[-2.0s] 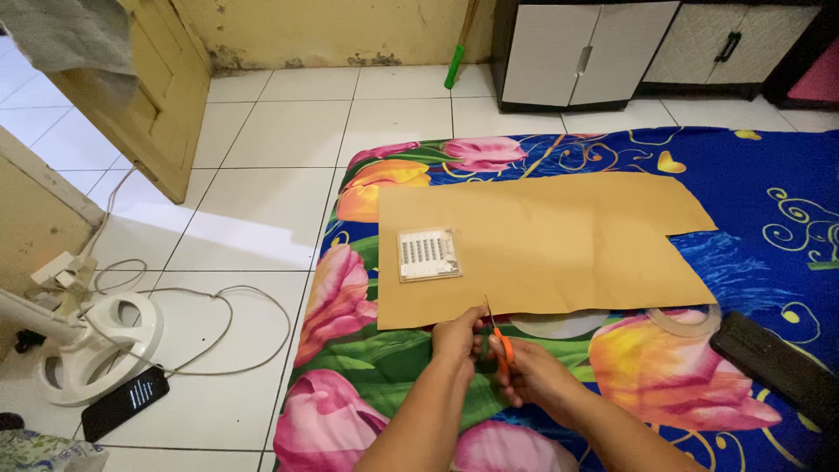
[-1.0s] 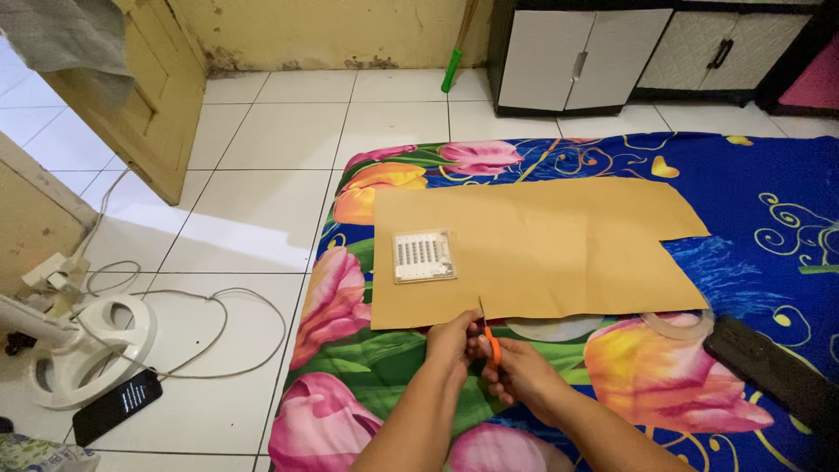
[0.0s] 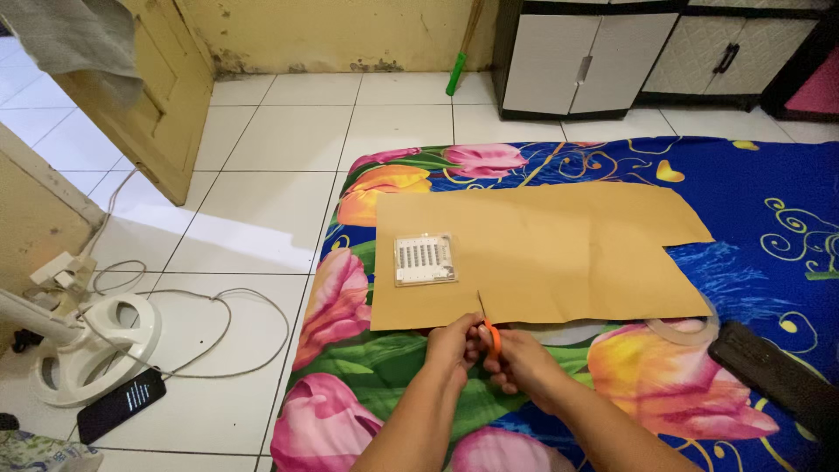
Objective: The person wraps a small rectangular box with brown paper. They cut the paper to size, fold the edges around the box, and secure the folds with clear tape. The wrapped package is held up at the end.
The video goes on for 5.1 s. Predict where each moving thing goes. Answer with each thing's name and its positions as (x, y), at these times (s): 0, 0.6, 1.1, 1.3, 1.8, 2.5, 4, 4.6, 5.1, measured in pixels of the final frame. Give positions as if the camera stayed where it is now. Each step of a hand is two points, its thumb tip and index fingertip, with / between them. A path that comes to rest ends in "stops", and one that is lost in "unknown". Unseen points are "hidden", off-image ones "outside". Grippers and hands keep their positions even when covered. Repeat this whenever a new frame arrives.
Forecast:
orange-handled scissors: (490, 330) (489, 323) (489, 313) (487, 313) (485, 306) (482, 299) (484, 280) stops
left hand: (477, 313)/(472, 326) (476, 316)/(472, 323) (476, 317)/(472, 324) (475, 316)/(472, 323) (478, 318)/(474, 329) (477, 319)/(478, 327) (487, 325)/(479, 328) stops
right hand: (485, 329)/(484, 353) (482, 321)/(478, 342) (482, 306)/(478, 337) (480, 307)/(477, 337) (479, 300)/(483, 333) (476, 293)/(483, 325) (476, 275)/(489, 306) (477, 269)/(489, 299) (474, 277)/(489, 300)

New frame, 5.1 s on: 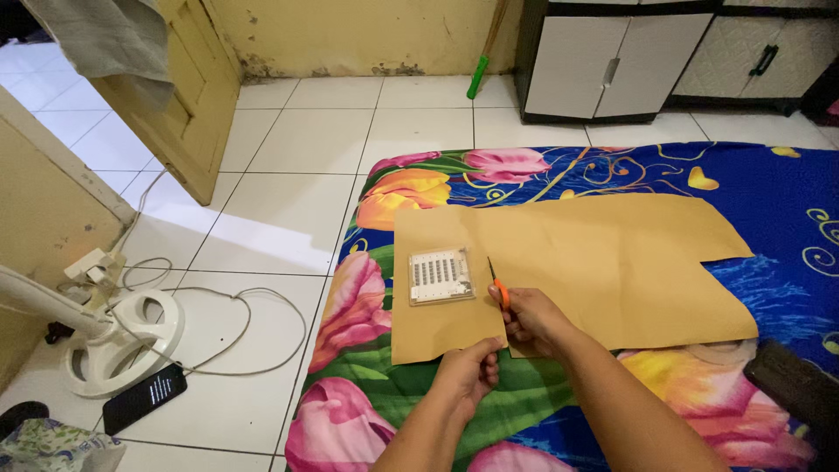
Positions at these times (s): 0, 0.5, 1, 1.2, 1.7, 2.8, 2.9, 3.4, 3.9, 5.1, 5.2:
orange-handled scissors: (501, 288) (501, 281) (496, 278) (497, 275) (492, 267) (489, 257) (489, 256) (487, 246) (489, 240) (485, 231) (486, 229)
large brown paper sheet: (570, 273) (573, 275) (570, 273) (569, 274) (567, 270) (570, 270) (569, 270) (573, 267) (579, 266) (584, 266) (588, 266)
right hand: (493, 287)/(507, 311) (500, 273)/(503, 302) (491, 273)/(504, 300) (492, 267)/(503, 298) (485, 261)/(501, 290) (481, 255)/(496, 279) (481, 251)/(495, 276) (479, 242)/(492, 266) (481, 233)/(490, 258) (476, 227)/(490, 249) (477, 227)/(488, 249)

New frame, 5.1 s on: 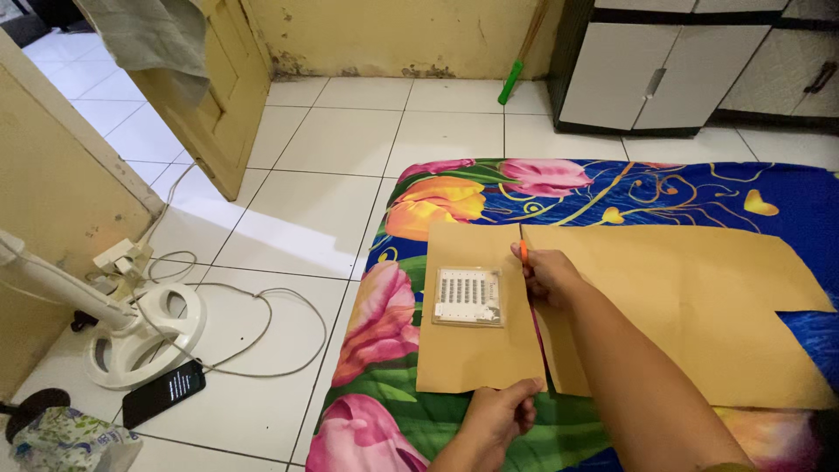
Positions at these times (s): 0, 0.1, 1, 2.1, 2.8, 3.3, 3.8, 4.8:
orange-handled scissors: (523, 249) (524, 247) (533, 264) (657, 251) (772, 267) (828, 285) (838, 287) (789, 270)
small clear rectangular box: (468, 296) (468, 296) (467, 296) (488, 200) (657, 203) (716, 199) (740, 201) (665, 212)
large brown paper sheet: (655, 309) (661, 310) (741, 351) stops
small brown paper piece with patterned back: (475, 312) (476, 312) (478, 310) (474, 185) (611, 164) (518, 183) (589, 187) (522, 153)
left hand: (538, 383)/(528, 391) (538, 382)/(528, 390) (454, 299)/(411, 285) (480, 222)/(467, 206) (624, 239)/(598, 221) (515, 225)/(513, 216) (502, 226)/(520, 194) (518, 187)/(552, 136)
right hand: (514, 244)/(528, 270) (515, 244)/(525, 269) (516, 282)/(522, 266) (595, 244)/(622, 234) (689, 264)/(732, 255) (750, 258)/(791, 263) (767, 261)/(794, 267) (716, 252)/(747, 256)

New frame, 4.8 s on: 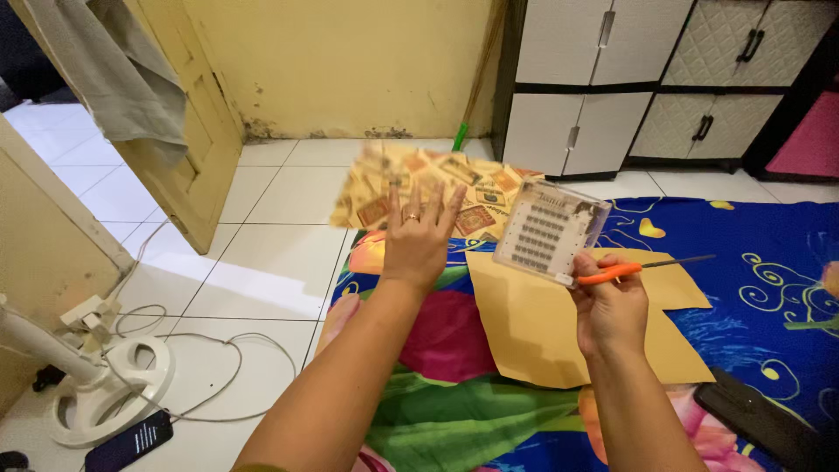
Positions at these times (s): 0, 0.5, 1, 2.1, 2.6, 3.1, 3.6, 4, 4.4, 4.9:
orange-handled scissors: (631, 269) (635, 272) (659, 283) (618, 278) (646, 274) (635, 275) (623, 272) (618, 267) (565, 293) (618, 281)
small clear rectangular box: (552, 233) (562, 229) (590, 241) (544, 251) (573, 228) (564, 234) (548, 241) (541, 242) (524, 234) (533, 237)
large brown paper sheet: (574, 319) (574, 319) (574, 319) (491, 342) (499, 334) (485, 333) (490, 327) stops
small brown paper piece with patterned back: (439, 194) (445, 197) (500, 231) (476, 267) (472, 226) (464, 234) (462, 252) (447, 247) (451, 238) (442, 239)
left hand: (439, 219)/(459, 181) (425, 208)/(435, 202) (484, 258)/(503, 252) (412, 324)/(393, 310) (448, 345)/(430, 309) (397, 330)/(394, 306) (462, 291)/(469, 288) (458, 268)/(465, 274) (461, 258)/(475, 261) (446, 264)/(454, 264)
right hand: (584, 260)/(605, 261) (591, 261)/(610, 264) (617, 274)/(636, 280) (576, 270)/(596, 272) (601, 258)/(622, 263) (592, 262)/(611, 265) (581, 262)/(599, 265) (574, 264)/(595, 263) (541, 271)/(555, 273) (568, 260)/(592, 266)

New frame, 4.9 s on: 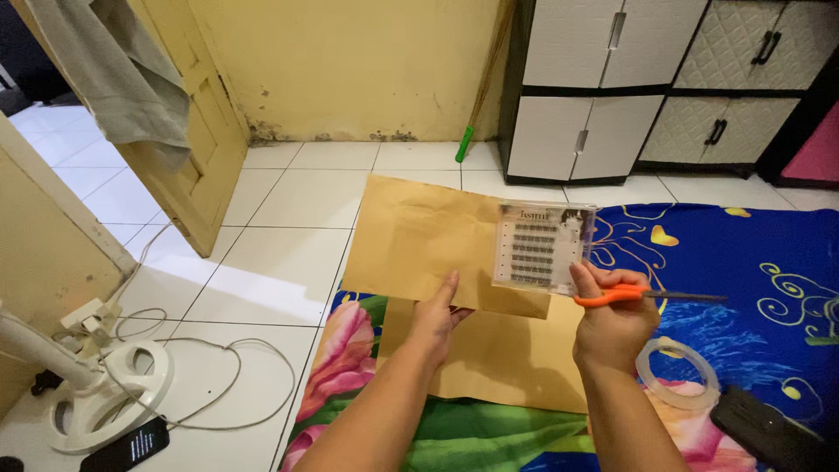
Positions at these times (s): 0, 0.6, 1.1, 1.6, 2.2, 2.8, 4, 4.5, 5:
orange-handled scissors: (632, 294) (655, 292) (661, 308) (677, 307) (676, 307) (606, 294) (608, 349) (609, 352) (610, 356)
small clear rectangular box: (543, 246) (554, 245) (576, 258) (606, 253) (586, 258) (521, 300) (488, 314) (478, 342) (481, 345)
small brown paper piece with patterned back: (448, 246) (444, 229) (450, 231) (484, 228) (473, 246) (495, 316) (494, 329) (486, 361) (490, 364)
left hand: (453, 272)/(461, 273) (424, 271)/(416, 239) (415, 254)/(447, 221) (452, 232)/(485, 198) (460, 275)/(462, 265) (466, 323)/(480, 314) (467, 319)/(473, 308) (463, 338)/(467, 335) (463, 345)/(459, 338)
right hand: (580, 271)/(605, 277) (591, 268)/(615, 284) (601, 280)/(622, 294) (626, 276)/(647, 290) (621, 283)/(639, 295) (562, 299)/(579, 297) (615, 374)/(632, 362) (570, 337)/(570, 321) (510, 361)/(523, 333)

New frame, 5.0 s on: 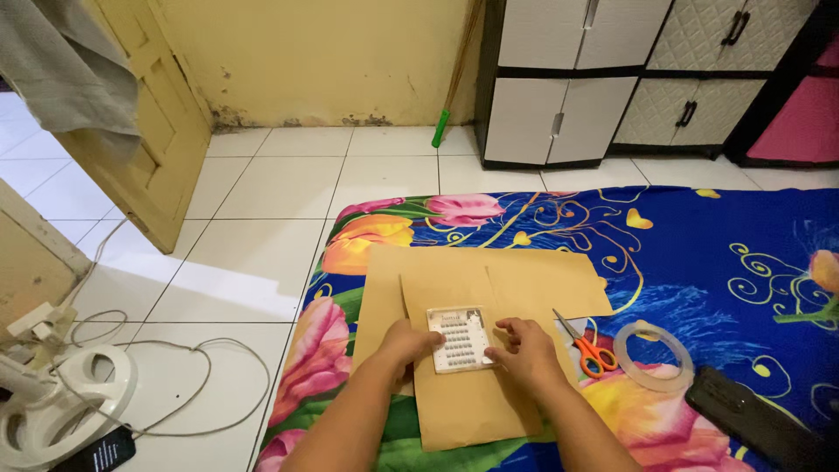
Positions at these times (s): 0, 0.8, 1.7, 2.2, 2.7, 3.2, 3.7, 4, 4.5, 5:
small clear rectangular box: (460, 338) (454, 325) (464, 352) (500, 307) (500, 294) (540, 267) (514, 308) (538, 314) (550, 299) (493, 313)
small brown paper piece with patterned back: (469, 357) (476, 363) (491, 377) (460, 314) (436, 256) (443, 261) (410, 257) (397, 255) (438, 305) (461, 339)
left hand: (441, 340)/(438, 331) (426, 368)/(425, 364) (431, 330)/(404, 300) (391, 314)/(385, 312) (363, 283)/(362, 282) (369, 279)/(364, 280) (342, 280)/(341, 287) (333, 292)/(337, 293) (353, 318)/(361, 312) (381, 319)/(372, 319)
right hand: (489, 352)/(502, 324) (454, 362)/(463, 337) (468, 396)/(490, 333) (513, 352)/(520, 284) (514, 338)/(525, 270) (537, 322)/(571, 254) (524, 357)/(537, 285) (537, 344)/(562, 306) (548, 328)/(572, 297) (510, 359)/(517, 284)

